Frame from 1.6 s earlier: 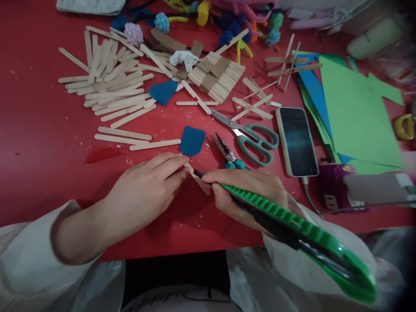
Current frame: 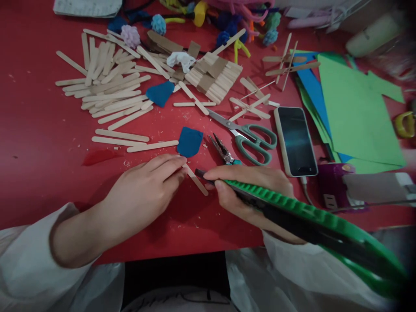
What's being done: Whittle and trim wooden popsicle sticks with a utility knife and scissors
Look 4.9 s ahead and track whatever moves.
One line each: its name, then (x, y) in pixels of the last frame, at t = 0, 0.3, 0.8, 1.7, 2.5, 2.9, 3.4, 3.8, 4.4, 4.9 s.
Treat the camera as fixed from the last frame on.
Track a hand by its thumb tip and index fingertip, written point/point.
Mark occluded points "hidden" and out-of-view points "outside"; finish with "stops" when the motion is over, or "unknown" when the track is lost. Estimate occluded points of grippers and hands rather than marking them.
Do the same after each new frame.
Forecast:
green utility knife: (306, 220) (287, 221) (286, 222) (283, 216) (292, 229) (284, 228) (285, 228) (271, 239) (324, 237) (286, 224)
right hand: (220, 179)/(208, 184) (211, 183)/(201, 184) (212, 182)/(202, 185) (211, 184)/(201, 186) (214, 186)/(202, 190) (213, 184)/(201, 188) (213, 185)/(202, 189) (211, 188)/(198, 192) (222, 184)/(210, 189) (213, 184)/(202, 185)

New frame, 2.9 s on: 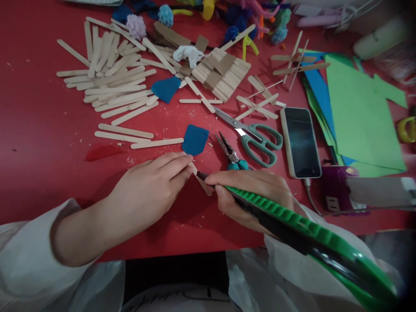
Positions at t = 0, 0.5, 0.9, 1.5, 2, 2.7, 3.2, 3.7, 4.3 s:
green utility knife: (296, 231) (297, 231) (282, 242) (342, 243) (298, 227) (292, 231) (289, 231) (344, 207) (310, 208)
left hand: (178, 182)/(193, 173) (177, 182)/(192, 172) (177, 180)/(192, 169) (179, 180)/(189, 169) (177, 182)/(191, 169) (175, 181)/(192, 168) (177, 180)/(191, 170) (180, 173)/(180, 173) (184, 177)/(180, 176)
right hand: (219, 184)/(208, 188) (220, 185)/(209, 189) (218, 188)/(204, 192) (230, 185)/(218, 189) (219, 184)/(208, 184) (219, 188)/(207, 189) (216, 190)/(205, 191) (243, 166)/(233, 169) (224, 174)/(213, 173)

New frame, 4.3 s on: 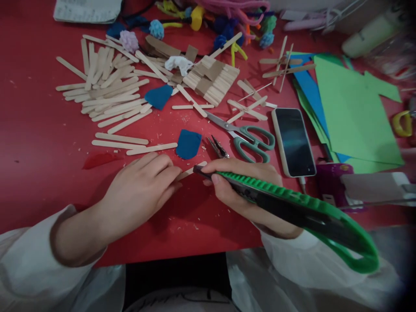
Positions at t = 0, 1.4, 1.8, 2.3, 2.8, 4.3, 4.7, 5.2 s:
green utility knife: (292, 206) (273, 212) (291, 209) (277, 213) (273, 216) (278, 204) (277, 210) (278, 212)
right hand: (214, 177)/(203, 176) (209, 181)/(198, 178) (217, 174)/(204, 173) (209, 181)/(198, 180) (207, 183)/(197, 178) (210, 177)/(199, 175) stops

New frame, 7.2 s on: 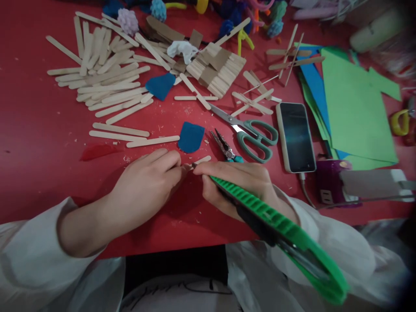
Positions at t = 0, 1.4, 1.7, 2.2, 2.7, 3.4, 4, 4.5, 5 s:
green utility knife: (272, 224) (216, 192) stops
wooden popsicle stick: (190, 166) (203, 144) (195, 142) (179, 123) (183, 126) (189, 129) (148, 99) (176, 120) (175, 121)
teal-handled pliers: (230, 155) (246, 165) (228, 166) (239, 174) (217, 190) (210, 185) (216, 161) stops
gray-green scissors: (242, 128) (242, 128) (242, 128) (242, 128) (242, 128) (242, 128) (242, 128) (239, 131) (278, 154)
left hand: (177, 173)/(173, 182) (193, 151)/(187, 156) (188, 147)/(178, 157) (173, 132)/(164, 140) (175, 138)/(171, 145) (174, 140)/(167, 144) (148, 113)/(138, 130) (169, 132)/(162, 142) (170, 133)/(164, 141)
right hand: (208, 180)/(197, 182) (228, 148)/(211, 133) (228, 153)/(231, 145) (227, 168)/(230, 164) (208, 193)/(216, 183) (203, 190)/(214, 182) (217, 157)/(215, 141) (253, 142)/(245, 125) (326, 156)/(262, 149)

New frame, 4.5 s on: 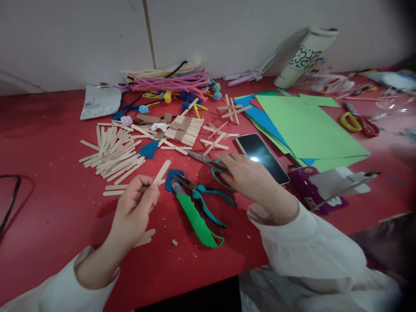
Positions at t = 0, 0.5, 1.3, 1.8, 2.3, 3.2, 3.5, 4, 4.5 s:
wooden popsicle stick: (160, 175) (159, 176) (168, 181) (169, 181) (173, 185) (170, 183) (170, 195) (166, 221) (169, 215)
gray-green scissors: (214, 166) (229, 184) (202, 242) (200, 242) (204, 261) (199, 258) (217, 253) (224, 242) (172, 222)
left hand: (156, 184)/(153, 192) (156, 185)/(154, 190) (161, 192)/(159, 196) (161, 193)/(158, 197) (163, 197)/(163, 201) (164, 194)/(165, 188) (162, 198)/(163, 204) (159, 222)/(162, 224) (165, 216)/(163, 220)
right hand: (226, 173)/(217, 161) (248, 180)/(220, 181) (220, 284)/(206, 227) (219, 280)/(198, 226) (227, 274)/(187, 257) (214, 273)/(186, 248) (233, 263)/(216, 232) (252, 269)/(228, 236) (191, 210)/(183, 194)

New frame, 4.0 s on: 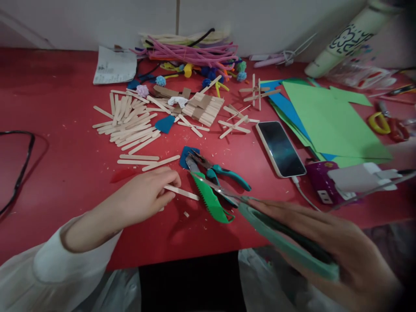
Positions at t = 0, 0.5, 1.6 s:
gray-green scissors: (250, 211) (220, 172) (205, 173)
left hand: (173, 192)/(175, 194) (177, 188)/(175, 191) (169, 186)/(167, 190)
right hand: (269, 240)/(254, 206) (229, 170)/(222, 152) (184, 188)/(189, 178)

